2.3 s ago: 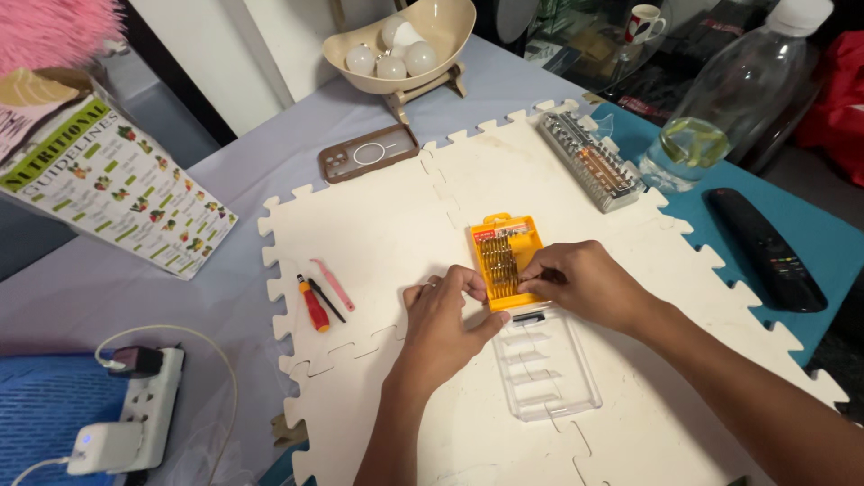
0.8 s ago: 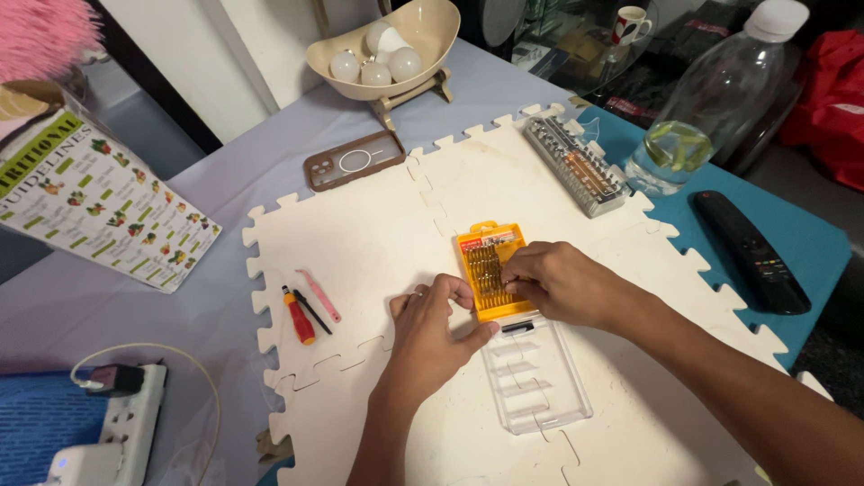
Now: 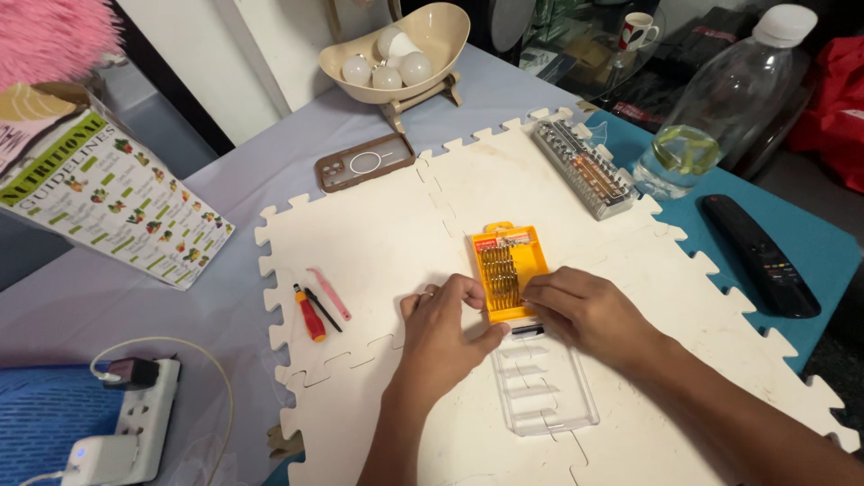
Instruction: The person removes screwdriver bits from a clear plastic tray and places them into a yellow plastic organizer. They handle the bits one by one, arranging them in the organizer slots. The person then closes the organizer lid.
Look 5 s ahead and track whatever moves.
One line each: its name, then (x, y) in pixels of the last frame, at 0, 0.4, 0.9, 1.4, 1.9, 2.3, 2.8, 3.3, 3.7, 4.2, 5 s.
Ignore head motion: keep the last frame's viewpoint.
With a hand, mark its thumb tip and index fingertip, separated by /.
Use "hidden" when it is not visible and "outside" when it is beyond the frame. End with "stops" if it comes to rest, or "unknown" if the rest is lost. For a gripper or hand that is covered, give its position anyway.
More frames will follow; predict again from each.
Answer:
left hand: (505, 331)/(479, 300) (504, 333)/(487, 297) (497, 323)/(487, 313) (496, 320)/(491, 313) (497, 321)/(488, 314) (497, 322)/(490, 313) (497, 322)/(492, 316) (498, 320)/(493, 312) (498, 321)/(493, 315) (500, 321)/(492, 319) (473, 301)/(458, 272)
right hand: (535, 316)/(529, 298) (532, 305)/(526, 292) (535, 310)/(526, 289) (534, 295)/(526, 285) (529, 296)/(526, 287) (528, 300)/(531, 287) (529, 300)/(529, 288) (532, 294)/(526, 283) (530, 296)/(529, 288) (531, 298)/(527, 290) (559, 281)/(555, 270)

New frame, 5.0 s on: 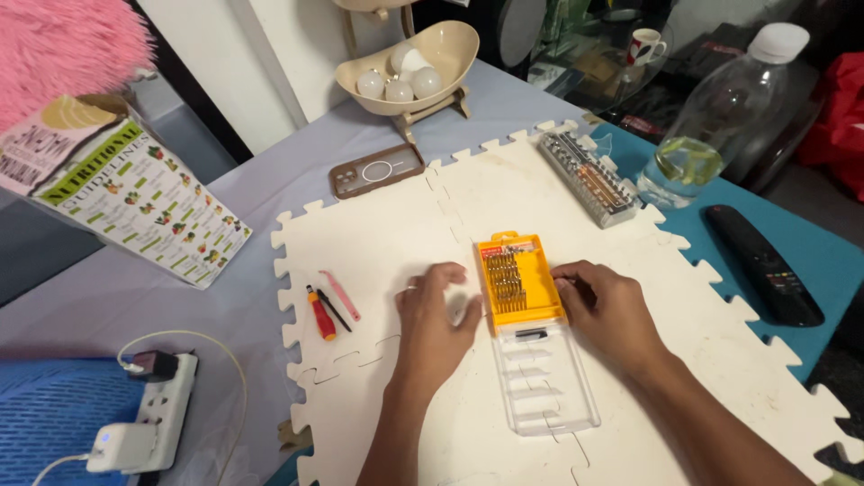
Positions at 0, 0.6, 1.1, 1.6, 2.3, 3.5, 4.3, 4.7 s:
pink tweezers: (342, 296) (342, 296) (314, 291) (326, 286) (535, 268) hidden hidden hidden
red and yellow screwdriver handle: (321, 315) (321, 315) (321, 315) (321, 315) (321, 315) (369, 288) (534, 256) (540, 262)
black extension rod: (333, 311) (333, 311) (333, 311) (333, 311) (333, 311) (333, 311) (333, 311) (377, 286)
left hand: (477, 303)/(463, 274) (361, 297)/(345, 291) (350, 311)/(336, 306) (356, 304)/(341, 293) (516, 297)/(500, 299) (379, 280)/(363, 275) (369, 289)/(346, 282) (378, 289)/(372, 294)
right hand: (560, 285)/(557, 275) (543, 303)/(535, 281) (540, 305)/(536, 285) (538, 305)/(536, 284) (532, 295)/(525, 278) (519, 277)/(513, 266) (523, 272)/(530, 253) (514, 271)/(527, 267)

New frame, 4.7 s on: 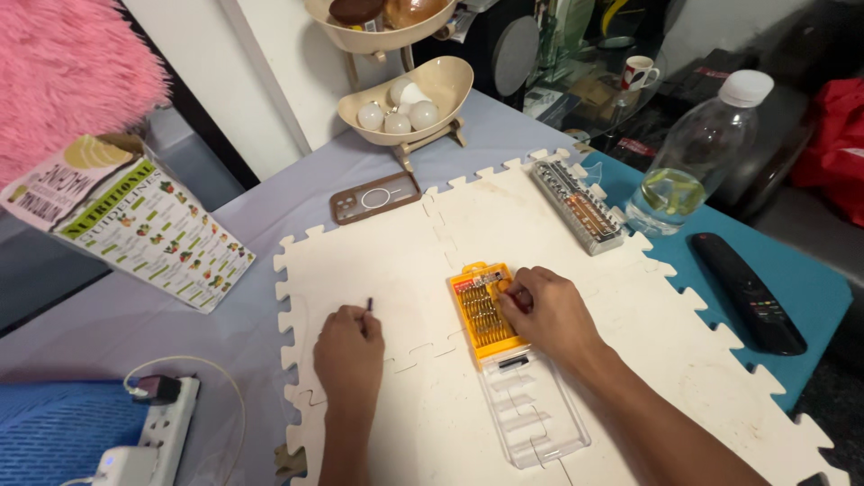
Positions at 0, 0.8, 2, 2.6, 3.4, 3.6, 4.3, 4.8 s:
red and yellow screwdriver handle: (517, 294) (508, 311) stops
black extension rod: (367, 315) (478, 313) (488, 289) (496, 302) (490, 294) (490, 294) (490, 294) hidden
left hand: (369, 317)/(364, 321) (469, 312)/(472, 307) (465, 327)/(454, 304) (473, 331)/(454, 302) (517, 437)/(479, 325) (558, 479)/(534, 381) (500, 330)/(481, 298) (449, 307)/(441, 293)
right hand: (501, 300)/(514, 296) (484, 340)/(482, 310) (500, 306)/(502, 299) (514, 301)/(505, 287) (511, 282)/(510, 269) (522, 283)/(518, 269) (529, 337)/(515, 319) (504, 295)/(502, 267)

